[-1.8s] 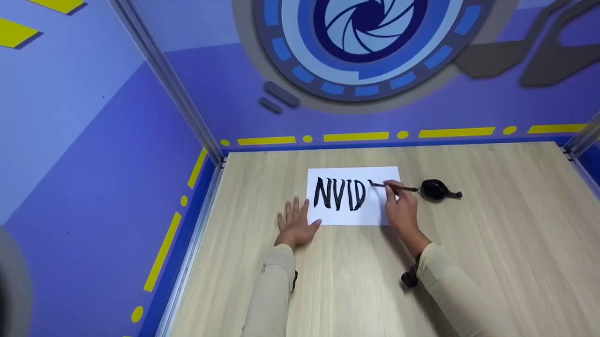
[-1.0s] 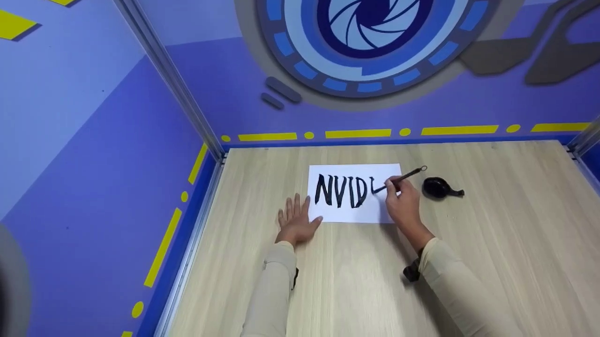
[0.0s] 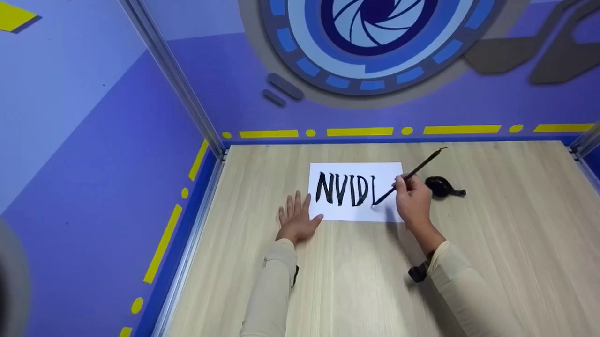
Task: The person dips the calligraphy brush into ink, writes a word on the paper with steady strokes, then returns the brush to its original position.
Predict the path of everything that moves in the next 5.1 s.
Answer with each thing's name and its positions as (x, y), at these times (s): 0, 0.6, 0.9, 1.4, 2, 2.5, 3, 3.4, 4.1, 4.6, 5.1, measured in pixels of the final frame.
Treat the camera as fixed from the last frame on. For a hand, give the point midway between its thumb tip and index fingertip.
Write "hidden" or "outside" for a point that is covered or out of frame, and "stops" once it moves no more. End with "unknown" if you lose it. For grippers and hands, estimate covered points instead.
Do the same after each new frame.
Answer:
dark calligraphy brush: (407, 177) (418, 178) (423, 177) (426, 179) (430, 180) (427, 179) (420, 177) (416, 176) (412, 180) stops
right hand: (399, 183) (409, 180) (412, 179) (415, 180) (419, 179) (418, 179) (412, 178) (408, 177) (404, 181) (404, 182) (399, 187)

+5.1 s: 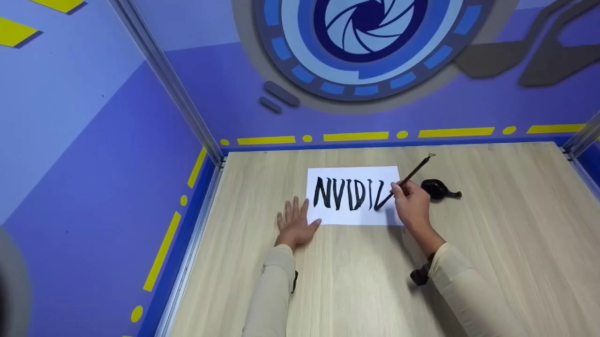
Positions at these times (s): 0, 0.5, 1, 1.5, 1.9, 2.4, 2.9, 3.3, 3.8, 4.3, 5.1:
dark calligraphy brush: (404, 182) (410, 182) (419, 181) (417, 181) (416, 183) (421, 186) (422, 187) (418, 184) (410, 184) (410, 182) (415, 186)
right hand: (396, 190) (403, 187) (409, 186) (407, 186) (406, 187) (411, 188) (413, 188) (409, 185) (403, 185) (403, 186) (409, 194)

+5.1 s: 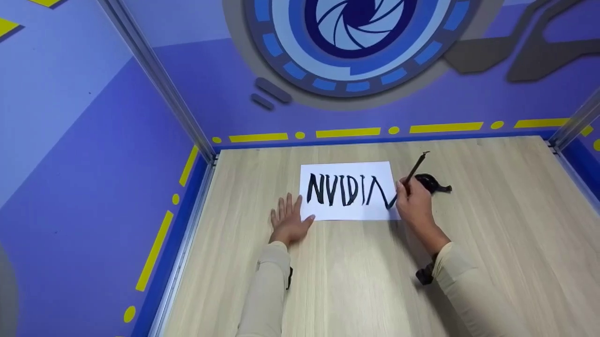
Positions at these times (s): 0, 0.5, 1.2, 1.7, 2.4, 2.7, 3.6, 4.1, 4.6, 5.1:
dark calligraphy brush: (407, 181) (411, 177) (412, 183) (414, 187) (416, 188) (416, 189) (407, 191) (404, 192) (407, 194) (404, 197)

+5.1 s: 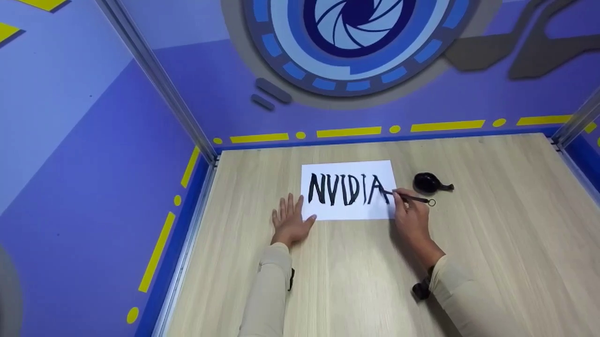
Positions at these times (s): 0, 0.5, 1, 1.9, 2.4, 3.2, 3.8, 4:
dark calligraphy brush: (406, 197) (410, 190) (423, 189) (433, 187) (435, 185) (447, 177) (470, 172) (467, 174)
right hand: (396, 196) (399, 190) (412, 188) (420, 187) (423, 186) (441, 184) (467, 172) (464, 173)

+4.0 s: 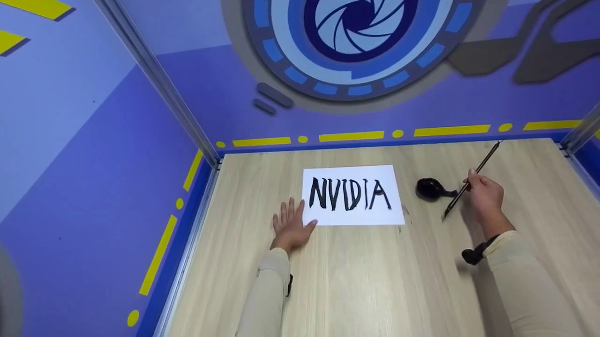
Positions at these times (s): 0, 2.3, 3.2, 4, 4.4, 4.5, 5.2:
dark calligraphy brush: (471, 180) (454, 185) stops
right hand: (468, 179) (454, 183) stops

